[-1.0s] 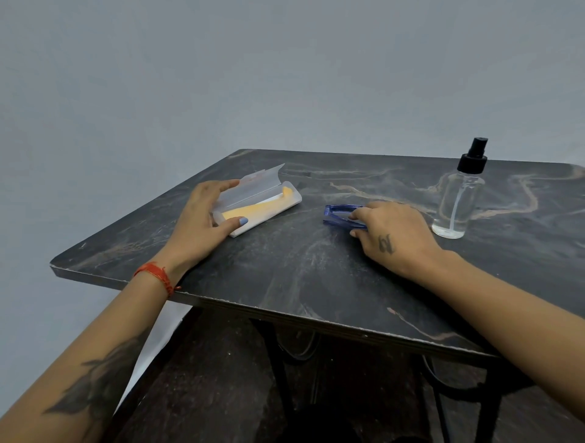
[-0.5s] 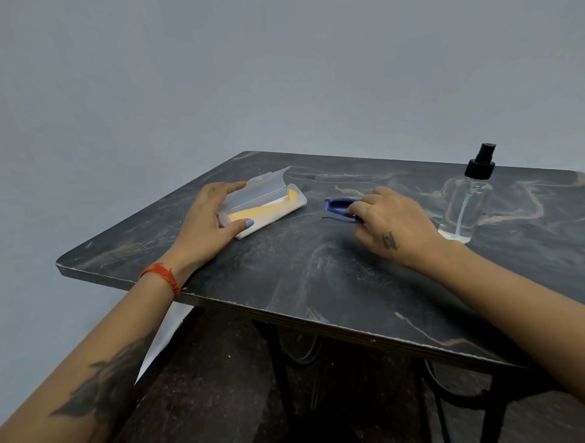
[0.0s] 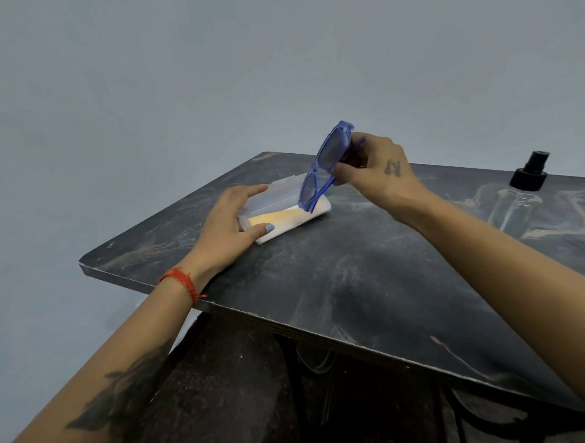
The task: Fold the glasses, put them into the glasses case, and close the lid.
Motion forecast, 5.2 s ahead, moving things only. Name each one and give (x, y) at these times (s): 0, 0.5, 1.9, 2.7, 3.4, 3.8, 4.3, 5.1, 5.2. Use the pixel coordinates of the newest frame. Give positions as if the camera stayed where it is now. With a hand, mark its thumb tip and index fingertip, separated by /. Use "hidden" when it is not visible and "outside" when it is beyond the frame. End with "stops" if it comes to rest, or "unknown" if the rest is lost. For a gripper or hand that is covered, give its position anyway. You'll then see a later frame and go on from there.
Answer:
blue sunglasses: (325, 166) (289, 187) (290, 204) (290, 210) (288, 213) (288, 213) hidden hidden hidden
left hand: (272, 223)/(269, 183) (270, 224)/(267, 181) (271, 226)/(270, 184) (273, 225)/(273, 185) (272, 224)/(273, 197) (273, 226)/(277, 208) (272, 224)/(279, 213) (274, 230)/(281, 203) (278, 235)/(280, 197)
right hand: (328, 166)/(332, 165) (292, 191)/(294, 180) (322, 190)/(311, 186) (328, 194)/(311, 190) (301, 188)/(293, 184) (299, 206)/(293, 194) (301, 210)/(296, 196) (300, 211)/(297, 188) (300, 212)/(305, 180)

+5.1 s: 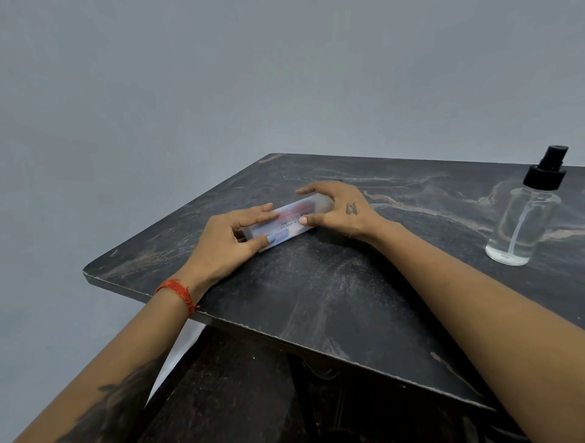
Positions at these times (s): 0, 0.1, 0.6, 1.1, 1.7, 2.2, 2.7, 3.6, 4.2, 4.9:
translucent plastic glasses case: (288, 221) (288, 220) (287, 218) (269, 200) (267, 208) (264, 207) stops
clear spray bottle with black nozzle: (527, 212) (527, 212) (527, 212) (527, 212) (527, 212) (527, 212) (527, 212) (496, 211) (335, 189) (318, 185)
left hand: (272, 236)/(279, 209) (277, 242)/(278, 202) (278, 241)/(270, 202) (266, 223)/(249, 188) (263, 225)/(247, 194) (265, 213)/(249, 181) (423, 235)/(407, 179) (480, 232)/(470, 199) (331, 205)/(324, 181) (316, 212)/(310, 179)
right hand: (301, 216)/(298, 192) (301, 216)/(306, 184) (302, 209)/(316, 184) (281, 190)/(292, 170) (275, 199)/(288, 179) (291, 187)/(302, 164) (417, 223)/(424, 167) (468, 236)/(490, 207) (321, 212)/(335, 190) (310, 217)/(321, 194)

